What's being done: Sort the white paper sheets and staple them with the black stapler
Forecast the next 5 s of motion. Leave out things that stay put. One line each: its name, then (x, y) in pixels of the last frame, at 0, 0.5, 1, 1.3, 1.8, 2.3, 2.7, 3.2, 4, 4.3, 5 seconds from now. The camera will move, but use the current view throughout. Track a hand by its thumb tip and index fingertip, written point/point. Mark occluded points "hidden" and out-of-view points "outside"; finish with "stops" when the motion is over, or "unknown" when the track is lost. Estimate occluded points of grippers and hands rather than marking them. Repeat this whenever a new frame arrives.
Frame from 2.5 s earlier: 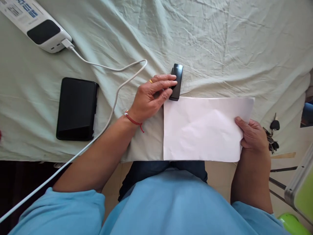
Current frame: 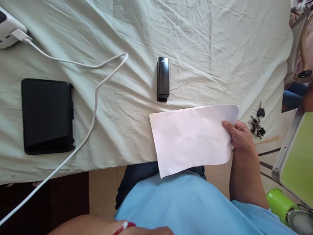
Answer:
stack of white paper sheets: (193, 139) (192, 139) (193, 139) (195, 138) (195, 134) (192, 123) (189, 122) (191, 117) (191, 115) (193, 117) (193, 119)
black stapler: (163, 79) (163, 79) (163, 79) (164, 77) (162, 64) (164, 68) stops
right hand: (222, 122)/(221, 124) (222, 122)/(221, 124) (222, 122)/(222, 123) (222, 121)/(223, 123) (224, 117)/(225, 118) (224, 107)/(223, 112) (226, 105)/(224, 111) (230, 104)/(228, 114) (230, 103)/(227, 112) (231, 105)/(226, 110) (232, 106)/(227, 109)

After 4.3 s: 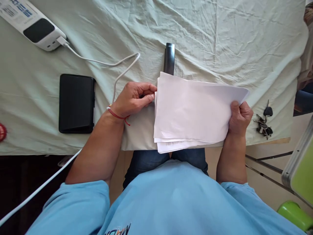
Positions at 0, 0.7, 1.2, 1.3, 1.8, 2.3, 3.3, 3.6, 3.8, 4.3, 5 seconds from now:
stack of white paper sheets: (196, 112) (195, 114) (194, 117) (194, 116) (194, 117) stops
left hand: (159, 99)/(156, 99) (159, 95)/(156, 79) (159, 97)/(159, 77) (159, 96)/(160, 78) (158, 92)/(158, 79) (158, 91)/(162, 91) (151, 95)/(157, 95) (151, 96)/(154, 97) (157, 98)/(155, 99) (157, 97)/(151, 82) (155, 89)/(160, 88)
right hand: (233, 101)/(229, 107) (234, 103)/(230, 107) (232, 103)/(229, 107) (232, 103)/(228, 108) (232, 103)/(229, 108) (230, 104)/(230, 109) (230, 104)/(231, 111) (230, 104)/(232, 110) (229, 104)/(231, 110) (228, 102)/(229, 111) (223, 96)/(224, 104)

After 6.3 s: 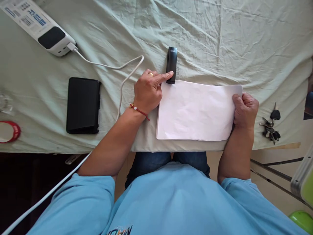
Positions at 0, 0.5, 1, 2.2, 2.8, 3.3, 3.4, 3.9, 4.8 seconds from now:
stack of white paper sheets: (198, 111) (199, 113) (197, 112) (197, 112) (197, 113) (198, 116) (198, 119) stops
left hand: (160, 82)/(172, 73) (163, 93)/(164, 79) (167, 95)/(154, 91) (163, 98)/(152, 99) (160, 98)/(157, 97) (160, 98)/(156, 98) (160, 98)/(157, 97) (165, 93)/(162, 94) (157, 98)/(155, 100)

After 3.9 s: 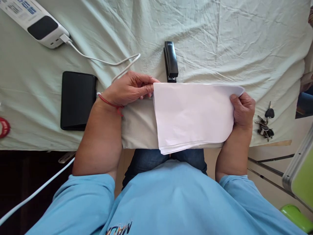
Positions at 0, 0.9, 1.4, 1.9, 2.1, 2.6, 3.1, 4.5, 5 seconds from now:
stack of white paper sheets: (196, 116) (196, 118) (195, 119) (198, 116) (199, 116) (202, 115) (203, 112) (195, 115) (196, 117)
left hand: (164, 90)/(161, 91) (156, 95)/(154, 97) (155, 97)/(155, 96) (159, 96)/(158, 98) (160, 96)/(157, 100) (164, 95)/(156, 98) (160, 96)/(159, 97) (159, 102)/(154, 94) (161, 93)/(158, 97)
right hand: (231, 96)/(229, 93) (229, 96)/(229, 98) (230, 95)/(230, 98) (235, 95)/(235, 98) (236, 95)/(236, 95) unknown

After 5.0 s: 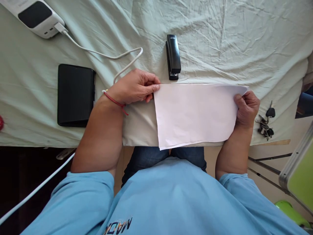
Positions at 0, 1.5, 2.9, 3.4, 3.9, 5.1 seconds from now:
stack of white paper sheets: (198, 115) (200, 116) (217, 79) (207, 83) (204, 96) (201, 106)
left hand: (162, 90)/(158, 94) (163, 96)/(158, 99) (174, 88)/(176, 79) (173, 97)/(169, 89) (170, 85)/(164, 81) (162, 79)/(162, 79)
right hand: (236, 95)/(236, 97) (238, 95)/(239, 98) (281, 103)/(285, 93) (238, 110)/(250, 90) (230, 104)/(238, 100) (229, 90)/(230, 95)

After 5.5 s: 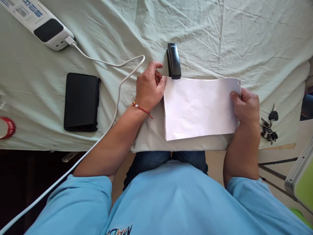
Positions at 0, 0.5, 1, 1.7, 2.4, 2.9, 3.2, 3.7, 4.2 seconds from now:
stack of white paper sheets: (202, 108) (202, 107) (201, 109) (202, 121) (197, 116) (198, 114) (199, 109) (201, 104) (200, 108)
black stapler: (174, 61) (174, 60) (174, 62) (173, 67) stops
left hand: (172, 78)/(165, 67) (177, 80)/(184, 73) (169, 83)/(179, 76) (165, 80)/(179, 75) (168, 96)/(163, 94) (167, 94)/(153, 96) (169, 99)/(157, 94) (165, 93)/(154, 91) (161, 86)/(153, 85)
right hand: (230, 94)/(231, 99) (230, 95)/(232, 101) (229, 98)/(230, 100) (230, 103)/(230, 104) (230, 101)/(230, 100) (233, 97)/(233, 98) (233, 94)/(234, 93) (237, 93)/(238, 93) unknown

